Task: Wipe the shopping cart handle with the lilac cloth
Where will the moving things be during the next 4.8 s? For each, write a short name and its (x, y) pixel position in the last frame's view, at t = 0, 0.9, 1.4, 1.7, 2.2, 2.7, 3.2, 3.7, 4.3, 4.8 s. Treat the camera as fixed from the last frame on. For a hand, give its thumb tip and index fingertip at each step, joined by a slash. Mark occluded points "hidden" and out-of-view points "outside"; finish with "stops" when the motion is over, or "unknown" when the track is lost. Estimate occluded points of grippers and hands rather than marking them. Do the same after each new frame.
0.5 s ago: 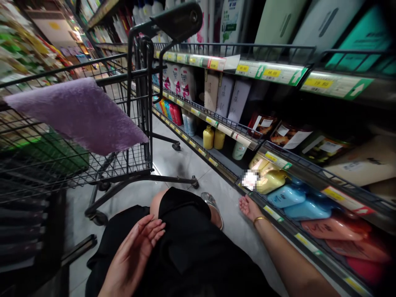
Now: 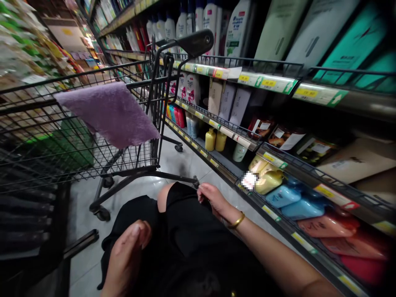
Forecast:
lilac cloth: (111, 114) (111, 114) (111, 114) (111, 114) (108, 127) (102, 126) (125, 118) (136, 116) (141, 106) (157, 109)
black wire shopping cart: (102, 136) (102, 136) (102, 136) (102, 136) (102, 136) (102, 141) (98, 141) (97, 146) (86, 145) (94, 142)
right hand: (198, 186)/(199, 194) (56, 60)/(117, 147) (91, 82)/(127, 148) (104, 106)/(133, 153) (71, 115)/(63, 80) (70, 86)/(85, 95) (87, 106)/(92, 90) (110, 86)/(115, 87) (132, 97)/(133, 96) (152, 85)/(149, 76)

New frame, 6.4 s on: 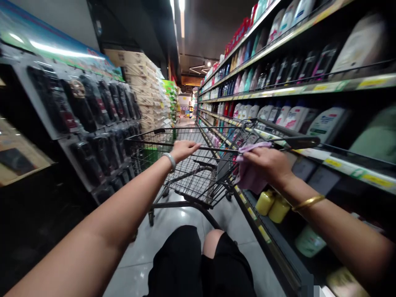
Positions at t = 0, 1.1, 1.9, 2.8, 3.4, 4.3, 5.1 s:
lilac cloth: (252, 167) (263, 163) (275, 125) (237, 136) (219, 139) (210, 131) (195, 131)
black wire shopping cart: (189, 167) (191, 157) (186, 159) (197, 157) (204, 158) (205, 160) (199, 157)
left hand: (200, 144)/(192, 153) (242, 153)/(246, 153) (235, 147)/(231, 157) (232, 129)/(226, 122) (205, 129)/(213, 123) (184, 128)/(185, 123) (162, 127)/(168, 125)
right hand: (249, 157)/(243, 154) (248, 141)/(250, 143) (275, 132)/(272, 131) (244, 145)/(234, 139) (217, 148)/(214, 130) (209, 137)/(204, 127) (202, 135)/(196, 128)

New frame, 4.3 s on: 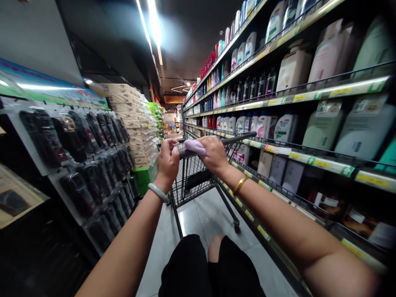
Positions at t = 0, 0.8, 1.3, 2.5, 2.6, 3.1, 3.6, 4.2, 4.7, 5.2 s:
lilac cloth: (196, 148) (184, 149) (161, 153) (188, 146) (182, 147) (172, 156) (174, 155) (198, 151) (214, 142) (215, 150)
black wire shopping cart: (195, 172) (190, 170) (187, 169) (178, 175) (177, 176) (178, 176) (181, 177) (182, 177) (182, 180) (181, 182)
left hand: (174, 149)/(175, 145) (157, 150)/(161, 148) (156, 150)/(158, 156) (167, 148)/(164, 155) (166, 149)/(163, 155) (154, 151)/(150, 158) (150, 152)/(146, 160) (145, 153)/(140, 162) (135, 156)/(130, 166) (128, 156)/(122, 167)
right hand: (195, 152)/(190, 145) (190, 152)/(184, 146) (173, 151)/(169, 148) (186, 148)/(184, 145) (185, 148)/(182, 145) (183, 154)/(175, 149) (175, 168)/(173, 168) (204, 150)/(196, 146) (210, 148)/(206, 145) (221, 150)/(217, 145)

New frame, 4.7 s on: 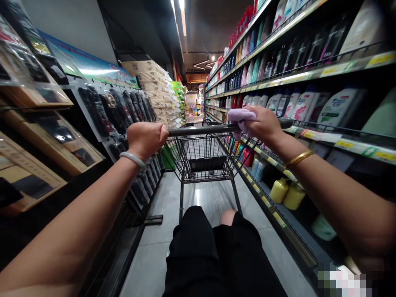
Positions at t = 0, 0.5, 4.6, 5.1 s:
lilac cloth: (241, 118) (242, 127) (231, 159) (227, 162)
black wire shopping cart: (204, 154) (203, 156) hidden (212, 149)
right hand: (236, 125)/(232, 121) (248, 128)/(244, 122) (229, 163)/(231, 154) (225, 164)/(225, 157)

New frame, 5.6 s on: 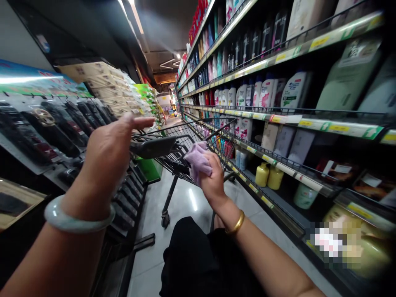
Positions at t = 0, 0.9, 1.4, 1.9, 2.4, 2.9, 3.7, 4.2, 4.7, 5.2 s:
lilac cloth: (198, 161) (191, 170) (186, 167) (186, 163) (182, 170) (190, 172) (166, 148) (166, 146) (176, 157) (170, 159)
black wire shopping cart: (189, 150) (193, 146) (194, 146) (195, 147) (194, 146) (194, 149) (187, 153) (176, 165) (181, 161) (186, 160)
left hand: (148, 117)/(158, 126) (159, 134)/(146, 143) unknown
right hand: (197, 166)/(195, 160) (194, 175)/(188, 168) (188, 173)/(183, 167) (190, 169)/(188, 163) (188, 173)/(186, 168) (194, 176)/(194, 171) (163, 152)/(156, 150) (158, 146)/(160, 149) (168, 172)/(165, 172) (168, 176)/(167, 175)

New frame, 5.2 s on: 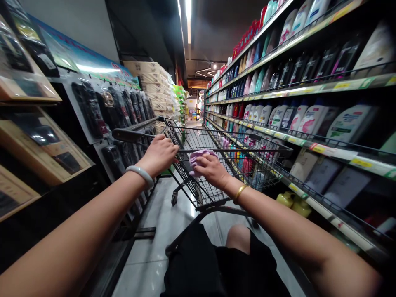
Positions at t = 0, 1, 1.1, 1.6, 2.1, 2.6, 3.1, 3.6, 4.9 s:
lilac cloth: (201, 160) (218, 163) (215, 159) (205, 163) (217, 157) (218, 166) (229, 153) (223, 161) (231, 166)
black wire shopping cart: (217, 165) (215, 166) (217, 165) (214, 162) (213, 160) (215, 160) (215, 160) (217, 159) (220, 157)
left hand: (177, 159)/(174, 155) (182, 149)/(174, 153) (192, 147)/(187, 150) (199, 146)/(194, 154) (194, 144)/(191, 153) (193, 143)/(189, 153) (210, 148)/(208, 149) (210, 148)/(207, 150) (209, 144)/(208, 144)
right hand: (196, 176)/(194, 174) (215, 170)/(212, 168) (211, 165)/(211, 161) (205, 165)/(204, 163) (219, 161)/(213, 159) (221, 167)/(214, 164) (227, 160)/(222, 149) (222, 164)/(219, 163) (233, 171)/(227, 167)

